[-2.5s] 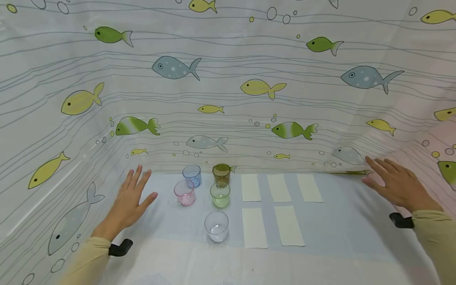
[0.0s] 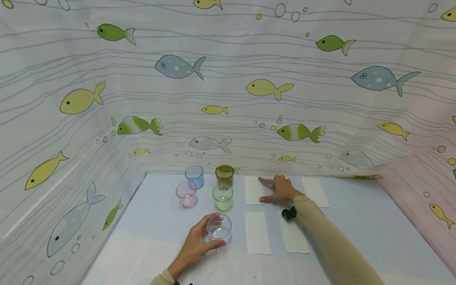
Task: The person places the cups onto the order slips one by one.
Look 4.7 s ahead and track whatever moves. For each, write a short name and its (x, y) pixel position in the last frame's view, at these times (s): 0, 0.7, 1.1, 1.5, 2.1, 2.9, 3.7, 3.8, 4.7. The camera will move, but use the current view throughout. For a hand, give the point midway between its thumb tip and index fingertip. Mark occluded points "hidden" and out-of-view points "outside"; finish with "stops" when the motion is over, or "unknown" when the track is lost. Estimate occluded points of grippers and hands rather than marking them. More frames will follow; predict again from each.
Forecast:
clear colorless cup: (219, 230) (219, 229) (218, 228) (217, 211) (224, 178) (242, 163) (253, 176) (254, 177) (256, 182)
left hand: (218, 230) (218, 230) (216, 229) (215, 211) (221, 177) (241, 163) (251, 176) (252, 177) (253, 180)

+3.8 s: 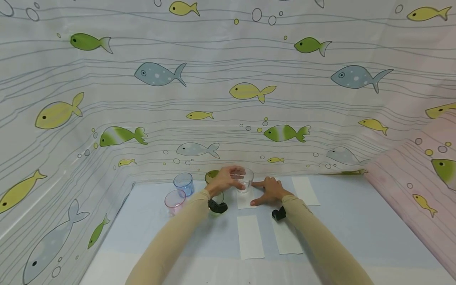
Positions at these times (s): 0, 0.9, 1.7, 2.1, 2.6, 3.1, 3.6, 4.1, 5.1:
left hand: (241, 180) (243, 184) (242, 185) (241, 185) (235, 176) (226, 182) (216, 197) (214, 198) (213, 199)
right hand: (248, 196) (248, 195) (248, 195) (248, 195) (248, 196) (249, 195) (248, 195) (248, 195) (266, 185)

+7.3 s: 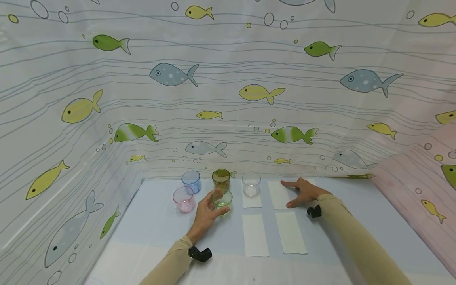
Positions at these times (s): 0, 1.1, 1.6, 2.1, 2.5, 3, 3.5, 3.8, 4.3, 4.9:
light green cup: (222, 202) (240, 181) (263, 166) (280, 163) (286, 173) (285, 184) (282, 189) stops
left hand: (220, 199) (238, 179) (261, 162) (278, 158) (285, 167) (284, 179) (282, 184) (281, 185) (281, 185) (278, 179)

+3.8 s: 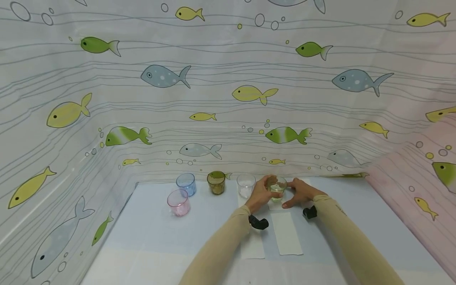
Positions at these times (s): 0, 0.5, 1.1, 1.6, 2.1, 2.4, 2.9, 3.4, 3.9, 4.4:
left hand: (276, 185) (276, 186) (273, 180) (266, 173) (242, 171) (221, 175) (188, 191) (179, 196) (173, 197) (174, 199)

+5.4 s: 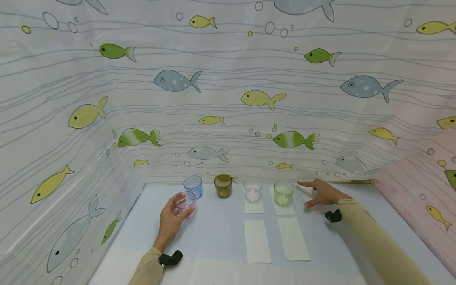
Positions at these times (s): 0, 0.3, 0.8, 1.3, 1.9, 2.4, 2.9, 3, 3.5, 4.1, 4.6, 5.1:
pink cup: (185, 205) (185, 204) (186, 204) (185, 204) (185, 204) (187, 201) (204, 184) (208, 182) (232, 179) (268, 174) (292, 173) (311, 177)
left hand: (182, 202) (182, 202) (182, 201) (182, 201) (182, 202) (183, 196) (201, 182) (205, 180) (229, 178) (264, 172) (289, 171) (307, 174)
right hand: (299, 197) (313, 199) (317, 199) stops

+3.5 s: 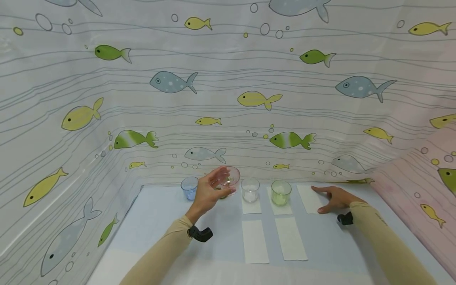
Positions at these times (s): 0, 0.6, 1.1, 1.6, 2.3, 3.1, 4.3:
pink cup: (228, 180) (263, 174) (287, 174) (305, 178) (318, 186) (315, 196) (315, 194)
left hand: (226, 179) (261, 173) (285, 171) (304, 174) (318, 183) (315, 190) (311, 189)

